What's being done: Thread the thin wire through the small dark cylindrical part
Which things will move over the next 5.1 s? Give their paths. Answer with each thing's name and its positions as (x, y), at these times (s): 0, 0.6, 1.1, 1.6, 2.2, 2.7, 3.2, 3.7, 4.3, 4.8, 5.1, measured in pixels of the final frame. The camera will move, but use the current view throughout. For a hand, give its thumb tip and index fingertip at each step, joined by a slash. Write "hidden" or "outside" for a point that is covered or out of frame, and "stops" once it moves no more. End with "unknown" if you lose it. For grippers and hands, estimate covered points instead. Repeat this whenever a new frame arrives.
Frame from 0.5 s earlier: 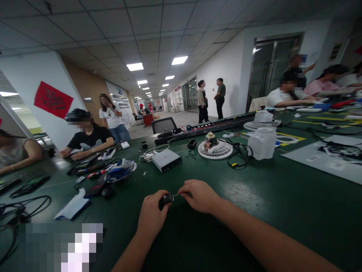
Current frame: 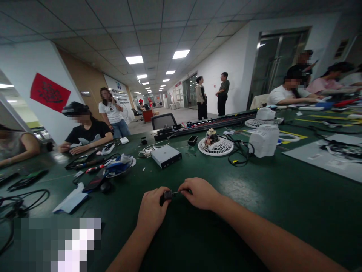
small dark cylindrical part: (166, 196) (165, 195) (165, 196) (169, 198) (171, 198) (172, 200) (166, 194) (164, 195) (162, 193) (163, 195) (167, 196)
thin-shafted mini screwdriver: (180, 192) (183, 191) (182, 185) (179, 184) (180, 190) (181, 190) (180, 181) (182, 188) (190, 175) (182, 181) (181, 179)
small round metal-rimmed cap: hidden hidden hidden (174, 191) (176, 195) (177, 198) (171, 191) (170, 192) (187, 188) (183, 188) (180, 189)
left hand: (168, 199)/(171, 193) (167, 199)/(168, 192) (166, 198)/(167, 192) (174, 199)/(173, 190) (176, 203)/(177, 194) (177, 206)/(178, 196) (170, 197)/(169, 189) (168, 197)/(168, 191) (164, 196)/(165, 190) (167, 197)/(167, 191) (170, 199)/(170, 192)
right hand: (184, 192)/(179, 193) (181, 195)/(184, 197) (180, 191)/(182, 193) (177, 191)/(177, 191) (175, 196)/(177, 193) (179, 201)/(178, 196) (182, 184)/(179, 184) (185, 189)/(180, 189) (189, 179)/(192, 177) (183, 185)/(182, 186) (179, 182)/(176, 186)

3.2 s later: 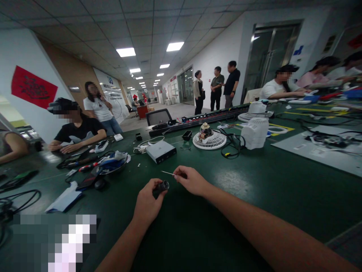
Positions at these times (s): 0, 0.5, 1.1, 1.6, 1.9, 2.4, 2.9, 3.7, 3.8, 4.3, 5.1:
thin-shafted mini screwdriver: (174, 175) (177, 181) (184, 169) (177, 175) (175, 173) (171, 177) (171, 178) (175, 179) stops
small round metal-rimmed cap: (166, 185) (165, 186) (181, 181) (177, 182) (175, 182) (170, 184) (170, 184) (170, 192) (170, 193) (170, 192) (164, 185)
left hand: (164, 191)/(164, 183) (163, 191)/(162, 185) (159, 190)/(159, 184) (161, 191)/(161, 185) (165, 193)/(165, 186) (168, 193)/(167, 186) (169, 193)/(168, 184) (167, 196)/(170, 190) (167, 196)/(170, 191) (170, 197)/(171, 188) (163, 190)/(162, 183)
right hand: (176, 178)/(174, 178) (179, 182)/(175, 183) (183, 173)/(186, 171) (177, 178)/(176, 179) (173, 176)/(170, 180) (170, 182)/(169, 181) (170, 185)/(169, 183) (171, 196)/(172, 188) (171, 196)/(172, 188) (170, 193)/(171, 188) (178, 180)/(174, 180)

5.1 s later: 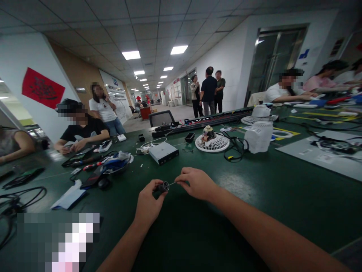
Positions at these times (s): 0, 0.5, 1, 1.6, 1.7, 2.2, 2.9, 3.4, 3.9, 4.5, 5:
small dark cylindrical part: (162, 187) (162, 190) (163, 191) (160, 191) (159, 190) (158, 189) (166, 195) (159, 189) (161, 191) (162, 192) (156, 190)
thin-shafted mini screwdriver: (177, 181) (177, 181) (177, 182) (184, 178) (184, 172) (174, 184) (176, 180) (179, 179) (178, 183) (181, 184) (176, 191)
small round metal-rimmed cap: (166, 187) (167, 188) (169, 189) (170, 191) (170, 191) (171, 190) (173, 190) (163, 187) (166, 189) (177, 195) (175, 196)
left hand: (165, 191)/(165, 184) (164, 193)/(166, 186) (165, 194)/(167, 187) (161, 193)/(164, 186) (161, 193)/(163, 185) (158, 192)/(160, 185) (171, 198)/(173, 189) (162, 192)/(162, 186) (163, 194)/(165, 188) (161, 193)/(166, 188) (158, 191)/(157, 187)
right hand: (180, 182)/(176, 182) (181, 181)/(177, 181) (180, 183)/(176, 183) (186, 177)/(187, 180) (185, 174)/(185, 177) (172, 192)/(173, 190) (173, 193)/(176, 186) (182, 181)/(180, 181) (181, 184)/(176, 184) (184, 183)/(183, 185) (175, 196)/(177, 193)

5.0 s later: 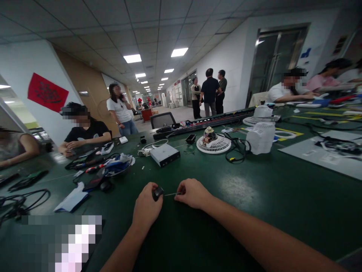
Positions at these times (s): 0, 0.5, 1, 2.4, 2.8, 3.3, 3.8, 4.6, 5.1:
small dark cylindrical part: (157, 193) (168, 195) (169, 193) (167, 194) (166, 193) (167, 194) (171, 198) (161, 192) (162, 192)
thin-shafted mini screwdriver: (177, 193) (177, 181) (175, 186) (178, 182) (177, 182) (177, 182) (177, 186) stops
small round metal-rimmed cap: (176, 199) (174, 190) (174, 192) (172, 191) (172, 190) (173, 192) (177, 196) (167, 190) (168, 190)
left hand: (159, 194)/(158, 189) (172, 199)/(173, 191) (172, 199)/(174, 189) (167, 196)/(169, 188) (167, 195)/(169, 187) (170, 197)/(170, 188) (172, 202)/(175, 194) (165, 194)/(165, 186) (165, 194)/(166, 187)
right hand: (176, 199)/(178, 196) (174, 191)/(174, 188) (173, 193)/(173, 190) (173, 190)/(174, 191) (174, 189)/(174, 191) (172, 193)/(174, 189) (176, 199)/(177, 194) (180, 183)/(178, 183) (181, 185)/(179, 186)

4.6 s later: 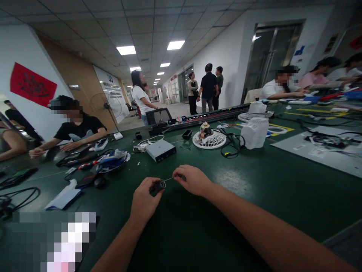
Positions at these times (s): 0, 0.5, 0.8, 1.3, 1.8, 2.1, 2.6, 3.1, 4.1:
small dark cylindrical part: (157, 187) (158, 187) (158, 187) (159, 188) (150, 184) (148, 183) (163, 187) (158, 189) (162, 188)
thin-shafted mini screwdriver: (174, 178) (176, 179) (177, 179) (175, 179) (172, 182) (173, 187) (176, 171) (176, 176) (186, 170)
small round metal-rimmed cap: (162, 184) (163, 185) (164, 185) (170, 197) (170, 197) (169, 192) (167, 185) (170, 192) (169, 180)
left hand: (161, 189)/(161, 181) (161, 189)/(162, 182) (161, 189)/(163, 182) (161, 190)/(163, 183) (149, 186)/(150, 180) (149, 184)/(149, 180) (165, 191)/(167, 183) (159, 191)/(161, 183) (165, 191)/(161, 176)
right hand: (176, 178)/(174, 178) (177, 180)/(175, 181) (179, 180)/(176, 180) (178, 181)/(176, 181) (168, 186)/(172, 185) (170, 202)/(175, 197) (171, 176)/(175, 178) (170, 189)/(178, 187) (172, 183)/(185, 179)

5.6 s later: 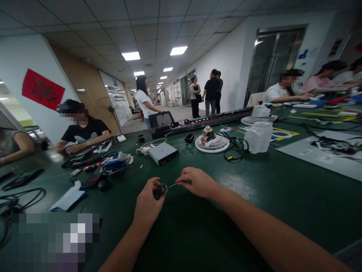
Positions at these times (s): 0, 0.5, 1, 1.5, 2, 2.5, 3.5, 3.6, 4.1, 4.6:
small dark cylindrical part: (160, 190) (161, 190) (162, 192) (162, 192) hidden hidden (159, 192) (162, 192) (166, 192) (167, 194)
thin-shafted mini screwdriver: (178, 183) (178, 179) (178, 184) (179, 185) (185, 177) (184, 177) (178, 178) (178, 177) (173, 176) (175, 178)
small round metal-rimmed cap: (164, 188) (165, 188) (166, 190) (171, 191) (177, 190) (177, 190) hidden hidden (170, 187) (171, 192)
left hand: (163, 192)/(160, 179) (164, 193)/(162, 181) (164, 194)/(163, 182) (165, 195)/(164, 184) (146, 203)/(145, 197) (110, 220)/(115, 218) (158, 194)/(160, 185) (161, 195)/(164, 184) (170, 196)/(172, 185) (171, 199)/(173, 187)
right hand: (180, 183)/(176, 183) (181, 180)/(177, 181) (180, 185)/(176, 185) (180, 186)/(178, 187) (186, 177)/(186, 179) (185, 177)/(185, 180) (176, 191)/(178, 186) (177, 186)/(176, 182) (169, 185)/(169, 181) (173, 189)/(172, 184)

